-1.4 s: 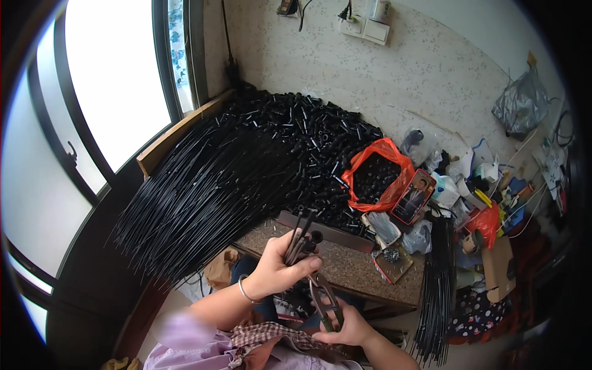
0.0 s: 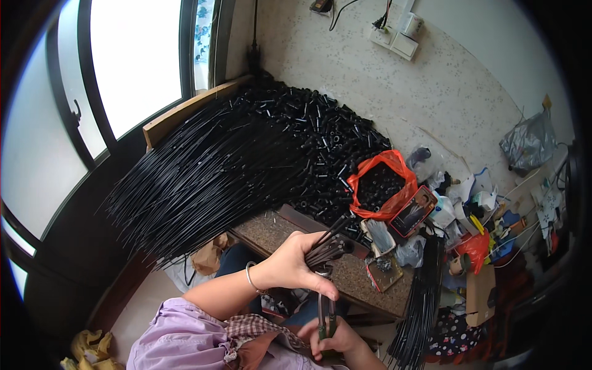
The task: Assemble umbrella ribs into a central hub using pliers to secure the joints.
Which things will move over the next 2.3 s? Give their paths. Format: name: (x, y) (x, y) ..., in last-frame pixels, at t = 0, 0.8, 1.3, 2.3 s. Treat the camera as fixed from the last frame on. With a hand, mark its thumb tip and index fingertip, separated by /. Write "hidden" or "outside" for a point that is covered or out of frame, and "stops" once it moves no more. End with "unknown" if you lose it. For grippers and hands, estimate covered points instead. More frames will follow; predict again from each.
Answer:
black umbrella rib bundle with hub: (327, 248) (333, 247) (322, 247) (350, 267)
green-handled pliers: (327, 307) (330, 304) (373, 272) (408, 265)
left hand: (335, 300)/(335, 258) (348, 283)/(338, 262) (349, 277)/(341, 254) (364, 294)/(367, 256)
right hand: (321, 342)/(313, 335) (321, 326)/(312, 315) (357, 286)/(357, 286) (365, 275)/(373, 272)

